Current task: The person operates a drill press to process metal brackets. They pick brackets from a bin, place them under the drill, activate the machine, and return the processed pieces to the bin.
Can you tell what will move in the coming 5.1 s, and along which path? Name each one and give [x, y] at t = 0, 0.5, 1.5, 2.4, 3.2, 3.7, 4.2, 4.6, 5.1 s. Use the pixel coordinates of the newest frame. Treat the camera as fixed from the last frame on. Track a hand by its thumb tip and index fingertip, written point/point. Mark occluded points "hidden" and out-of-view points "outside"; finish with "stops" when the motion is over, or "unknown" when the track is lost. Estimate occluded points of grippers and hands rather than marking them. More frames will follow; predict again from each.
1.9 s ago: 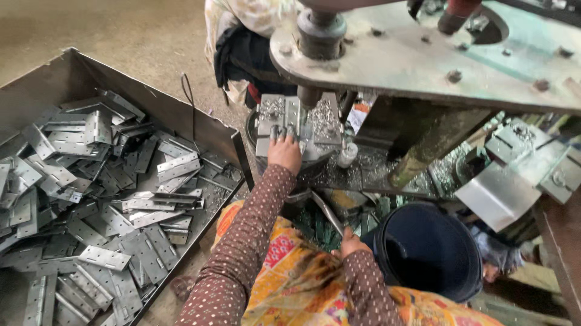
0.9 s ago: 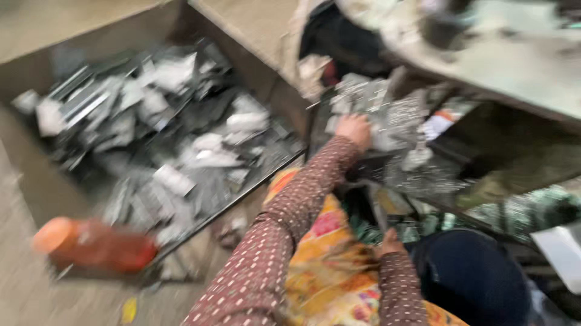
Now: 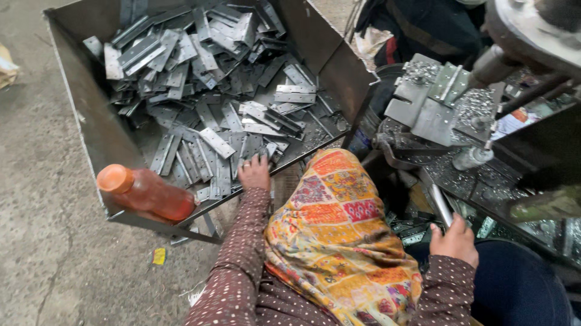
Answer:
metal lever handle: [440, 204] [432, 202] [434, 198] [445, 195] [434, 198] [416, 203] [420, 194] [416, 200] [415, 195]
steel hinge bracket: [253, 151] [387, 89] [442, 111] [440, 116] [439, 113] [444, 106] [444, 92] stops
left hand: [265, 161]/[263, 154] [360, 112]/[371, 95] [432, 142]/[423, 130] [428, 149]/[416, 144] [433, 141]/[419, 139] [424, 134]/[415, 133] [421, 124]/[415, 126] [427, 116]/[420, 120] [423, 120]/[415, 123]
right hand: [432, 226]/[457, 216] [429, 229]/[450, 221] [433, 225]/[452, 217] [442, 210]/[463, 203] [432, 218]/[449, 225] [405, 238]/[426, 232] [407, 233]/[429, 230] [421, 231]/[441, 222] [412, 227]/[426, 225]

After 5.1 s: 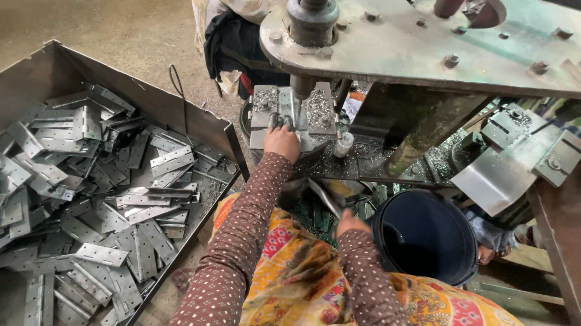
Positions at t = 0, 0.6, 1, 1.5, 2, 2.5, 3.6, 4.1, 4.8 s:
metal lever handle: [326, 198] [327, 205] [334, 196] [329, 198] [331, 200] [325, 203] [327, 199] [331, 193] [324, 212]
steel hinge bracket: [291, 107] [293, 100] [292, 110] [303, 161] [277, 138] [294, 132] [292, 115] [292, 106] [289, 103]
left hand: [294, 137]/[291, 141] [292, 122]/[290, 126] [294, 138]/[288, 144] [296, 159]/[294, 155] [279, 155]/[269, 141] [301, 156]/[291, 146] [293, 135]/[289, 132] [295, 130]/[292, 130] [290, 129]/[287, 129]
right hand: [337, 228]/[348, 220] [340, 239]/[350, 220] [341, 215]/[354, 199] [339, 215]/[348, 200] [339, 216]/[347, 201] [343, 226]/[349, 219] [345, 225]/[352, 218] [340, 221]/[352, 206] [341, 240]/[345, 220]

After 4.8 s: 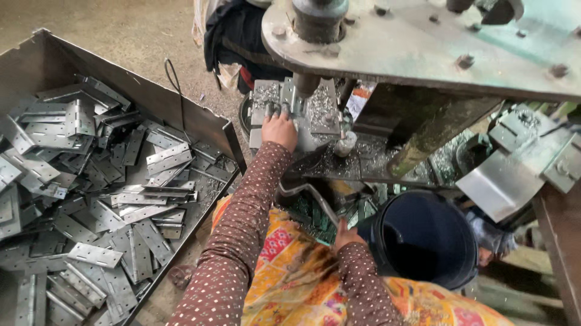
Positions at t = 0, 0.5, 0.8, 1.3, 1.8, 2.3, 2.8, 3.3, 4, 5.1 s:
metal lever handle: [325, 206] [342, 192] [341, 191] [343, 193] [341, 196] [341, 197] [338, 196] [332, 195] stops
steel hinge bracket: [154, 242] [154, 242] [151, 228] [159, 220] [190, 183] [293, 139] [302, 128] [301, 124] [298, 113] [296, 106]
left hand: [293, 121]/[290, 122] [198, 205]/[196, 195] [169, 226]/[154, 218] [178, 225]/[157, 216] [195, 191]/[192, 179] [299, 161]/[285, 135] [307, 153]/[292, 141] [298, 147]/[293, 142] [299, 138]/[293, 140] [295, 133]/[293, 135]
right hand: [342, 235]/[346, 215] [348, 206]/[355, 195] [347, 204]/[355, 194] [349, 206]/[356, 193] [348, 212]/[355, 198] [349, 214]/[355, 198] [346, 214]/[354, 198] [342, 225]/[356, 213] [346, 215]/[360, 208] [339, 217]/[355, 206]

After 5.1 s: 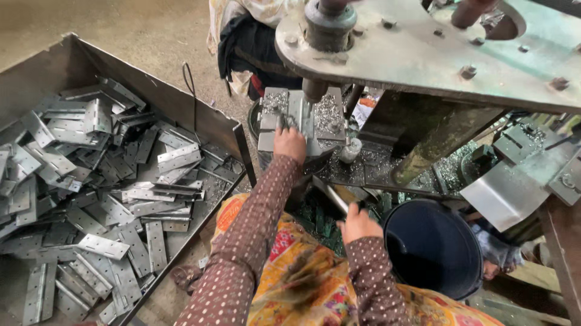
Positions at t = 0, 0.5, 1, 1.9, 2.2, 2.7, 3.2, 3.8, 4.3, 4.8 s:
metal lever handle: [335, 197] [330, 203] [331, 209] [332, 203] [334, 206] [330, 200] [332, 201] [332, 197] [328, 199] [329, 209]
steel hinge bracket: [300, 112] [299, 110] [302, 104] [287, 131] [299, 141] [300, 129] [299, 124] [299, 114] [297, 106] [298, 103]
left hand: [299, 139]/[296, 141] [296, 136]/[294, 137] [298, 127]/[294, 131] [298, 144]/[299, 129] [299, 159]/[283, 148] [305, 155]/[297, 145] [296, 147]/[293, 142] [298, 144]/[294, 144] [296, 138]/[293, 139] [287, 147]/[284, 144]
right hand: [340, 224]/[355, 213] [339, 236]/[355, 217] [337, 242]/[351, 220] [342, 223]/[350, 209] [342, 221]/[349, 209] [342, 223]/[349, 210] [343, 229]/[356, 220] [339, 225]/[352, 216] [339, 231]/[352, 214] [337, 232]/[352, 231]

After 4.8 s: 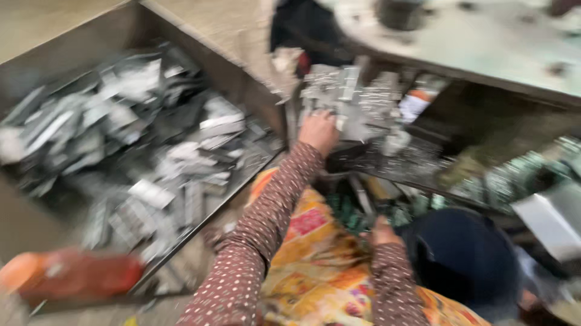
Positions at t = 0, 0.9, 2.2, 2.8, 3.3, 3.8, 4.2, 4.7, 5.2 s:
metal lever handle: [363, 199] [385, 192] [372, 193] [371, 191] [366, 191] [363, 196] [366, 196] [362, 204] [362, 203]
steel hinge bracket: [193, 204] [183, 186] [353, 118] [352, 117] [348, 118] [348, 115] [355, 100] [355, 96] [358, 88]
left hand: [334, 128]/[331, 124] [203, 201]/[195, 194] [353, 138]/[346, 132] [348, 139]/[344, 135] [345, 140]/[340, 137] [343, 135]/[339, 134] [348, 126]/[344, 127] [353, 124]/[350, 125] [351, 115]/[346, 117]
right hand: [367, 223]/[382, 225] [388, 208]/[400, 197] [378, 220]/[390, 209] [378, 217]/[392, 223] [378, 223]/[389, 216] [367, 231]/[384, 220] [365, 237]/[380, 222] [379, 217]/[386, 232] [361, 237]/[378, 231]

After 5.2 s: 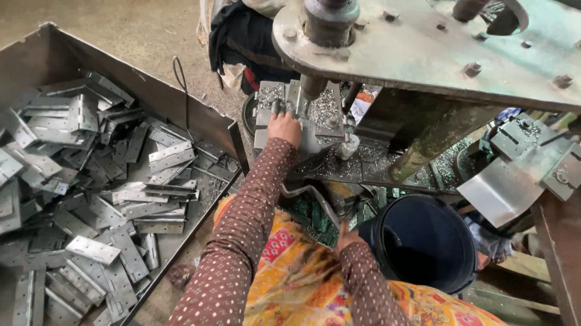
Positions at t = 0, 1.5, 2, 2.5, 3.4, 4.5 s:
metal lever handle: [326, 207] [321, 200] [326, 206] [323, 203] [325, 199] [345, 195]
steel hinge bracket: [297, 100] [279, 141] [297, 126] [292, 120] [292, 107] [301, 103]
left hand: [296, 125]/[293, 128] [278, 167]/[270, 163] [299, 145]/[289, 136] [291, 140]/[287, 136] [294, 134]/[287, 130] [142, 255]/[130, 249]
right hand: [332, 241]/[346, 231] [326, 216]/[334, 204] [335, 246]/[347, 223] [338, 230]/[350, 223] [335, 234]/[351, 212] [354, 214]/[365, 203]

